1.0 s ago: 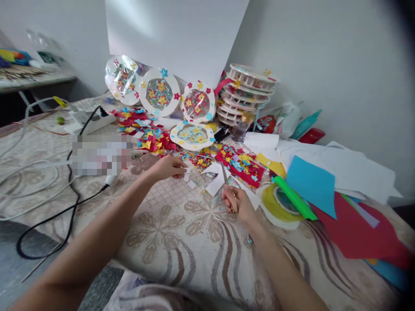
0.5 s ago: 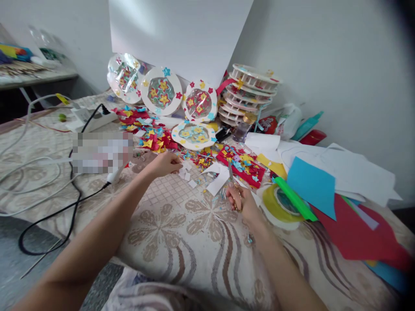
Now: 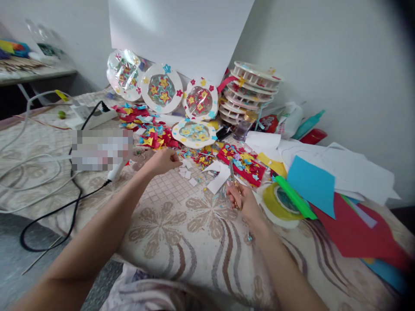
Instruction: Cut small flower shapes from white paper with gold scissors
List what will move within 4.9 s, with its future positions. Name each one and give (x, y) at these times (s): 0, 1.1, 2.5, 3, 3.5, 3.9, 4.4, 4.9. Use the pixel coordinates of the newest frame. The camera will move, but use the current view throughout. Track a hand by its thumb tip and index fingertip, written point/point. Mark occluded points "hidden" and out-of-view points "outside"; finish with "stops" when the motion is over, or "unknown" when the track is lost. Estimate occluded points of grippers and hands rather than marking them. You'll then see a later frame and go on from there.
gold scissors: (233, 182) (239, 181) (260, 176) (270, 177) (284, 177) (285, 177) (267, 179) (261, 183)
white paper strip: (219, 180) (222, 176) (237, 175) (243, 173) (253, 172) (253, 172) (240, 174) (237, 175)
small white paper square: (181, 161) hidden hidden (222, 199) (250, 257) (231, 187) (225, 183) (221, 181)
left hand: (180, 164)/(176, 166) (216, 190)/(209, 190) unknown
right hand: (228, 182)/(228, 195) (228, 180)/(232, 181) (243, 177)/(250, 179) (249, 176)/(257, 180) (260, 174)/(267, 179) (260, 175)/(267, 179) (243, 178)/(250, 181) (241, 180)/(243, 185)

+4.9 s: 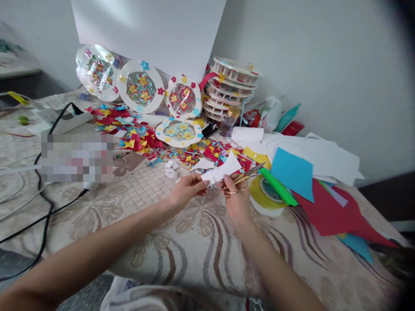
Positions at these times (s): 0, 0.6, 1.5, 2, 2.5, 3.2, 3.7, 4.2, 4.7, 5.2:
gold scissors: (244, 177) (233, 175) (245, 177) (241, 182) (235, 184) (249, 172) (227, 175) stops
white paper strip: (222, 171) (218, 169) (223, 173) (220, 171) (216, 173) (219, 184) (216, 191) stops
small white paper square: (207, 179) (206, 178) (207, 177) (200, 170) (199, 167) (207, 177) hidden hidden hidden hidden
left hand: (211, 182)/(206, 184) (208, 178)/(206, 184) (209, 179)/(201, 176) (202, 171)/(196, 176) (199, 169)/(197, 172) (209, 180)/(204, 183) (211, 186)/(208, 187) stops
right hand: (225, 176)/(229, 180) (214, 180)/(221, 181) (230, 174)/(231, 176) (227, 175)/(228, 174) (219, 179)/(220, 175) (231, 175)/(235, 177) (213, 183)/(220, 183) stops

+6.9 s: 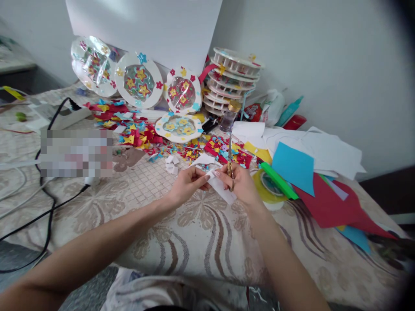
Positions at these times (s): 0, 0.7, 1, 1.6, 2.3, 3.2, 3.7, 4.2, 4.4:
gold scissors: (230, 165) (223, 172) (222, 173) (225, 175) (244, 176) (203, 180) stops
white paper strip: (221, 188) (220, 191) (220, 192) (215, 161) (218, 159) (211, 150) (216, 156) stops
small white paper square: hidden hidden hidden (198, 161) (200, 161) (192, 156) (197, 160) stops
left hand: (213, 177)/(207, 179) (212, 182)/(208, 183) (211, 184)/(210, 184) (199, 162)/(195, 165) (200, 164)/(198, 164) (193, 157)/(192, 158) (197, 162)/(196, 163) stops
right hand: (215, 171)/(222, 173) (212, 180)/(218, 176) (211, 182)/(216, 178) (217, 179)/(218, 190) (224, 174)/(228, 178) (199, 185)/(202, 197) stops

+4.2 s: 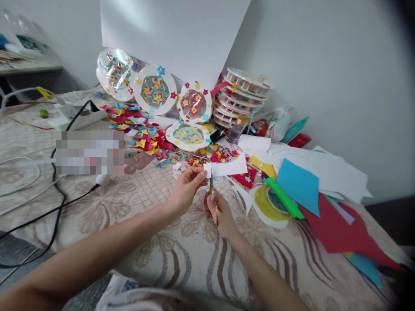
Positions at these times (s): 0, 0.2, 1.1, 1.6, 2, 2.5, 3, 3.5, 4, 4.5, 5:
gold scissors: (212, 190) (211, 190) (212, 189) (225, 183) (228, 182) (231, 180) (221, 193) stops
small white paper square: (207, 170) (207, 170) (208, 172) (211, 179) (218, 187) (216, 185) (208, 176) (209, 179) (208, 179) (207, 178) (185, 167)
left hand: (208, 173)/(207, 173) (208, 173)/(206, 173) (209, 174)/(206, 176) (213, 178)/(209, 179) (218, 190)/(217, 189) (218, 187)/(214, 187) (209, 179)/(205, 179) (209, 182)/(206, 182) (208, 182)/(206, 183) (207, 181)/(203, 181) (187, 172)/(183, 169)
right hand: (209, 194)/(210, 206) (208, 194)/(208, 207) (207, 190)/(208, 204) (222, 184)/(217, 195) (218, 188)/(222, 195) (224, 183)/(222, 193) (217, 201)/(219, 210) (216, 199)/(217, 211) (216, 199)/(215, 211) (213, 199)/(220, 213) (215, 195)/(220, 207)

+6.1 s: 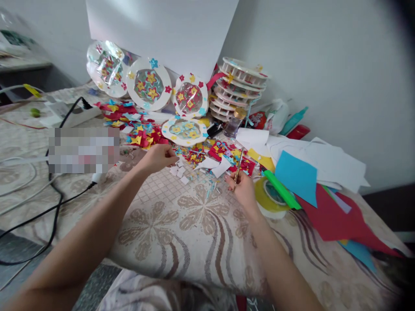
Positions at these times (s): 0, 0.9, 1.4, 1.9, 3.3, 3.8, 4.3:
gold scissors: (237, 172) (251, 156) (254, 167) (248, 170) (233, 180) (221, 180) (221, 181)
white paper strip: (221, 168) (227, 166) (221, 168) (216, 166) (220, 170) (213, 177) (210, 179)
small white paper square: hidden (197, 166) (207, 172) (203, 163) (207, 171) (208, 175) (208, 178)
left hand: (179, 160)/(174, 160) (198, 167)/(192, 168) (209, 174)/(203, 177) (202, 165)/(200, 165) (208, 172)/(205, 175) (212, 178)/(207, 181) (209, 177)/(207, 179)
right hand: (225, 175)/(230, 179) (236, 159)/(243, 160) (233, 168)/(240, 171) (227, 171)/(233, 173) (222, 173)/(222, 177) (214, 185)/(215, 176) (216, 186)/(212, 178)

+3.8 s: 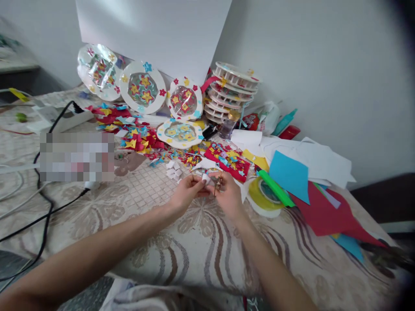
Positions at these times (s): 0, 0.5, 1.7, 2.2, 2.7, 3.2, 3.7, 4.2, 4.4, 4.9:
gold scissors: (218, 182) (217, 183) (217, 183) (257, 174) (247, 175) (253, 174) (209, 186) (208, 185) (209, 184) (220, 180)
white paper strip: (209, 180) (207, 182) (209, 181) (212, 172) (212, 170) (216, 173) (206, 179) (203, 181) (203, 180) (209, 175)
left hand: (209, 180)/(204, 183) (205, 179)/(203, 181) (208, 183)/(208, 184) (199, 175)/(199, 175) (199, 173)/(199, 174) (205, 176)/(204, 175) (206, 181)/(203, 182) (203, 184)/(203, 181) (201, 185)/(204, 182) (200, 175)/(201, 176)
right hand: (210, 187)/(211, 178) (213, 188)/(209, 180) (216, 190)/(212, 191) (238, 171)/(238, 175) (234, 171)/(231, 177) (243, 167)/(239, 174) (212, 188)/(207, 184) (210, 187)/(204, 181) (211, 188)/(205, 181) (212, 184)/(213, 177)

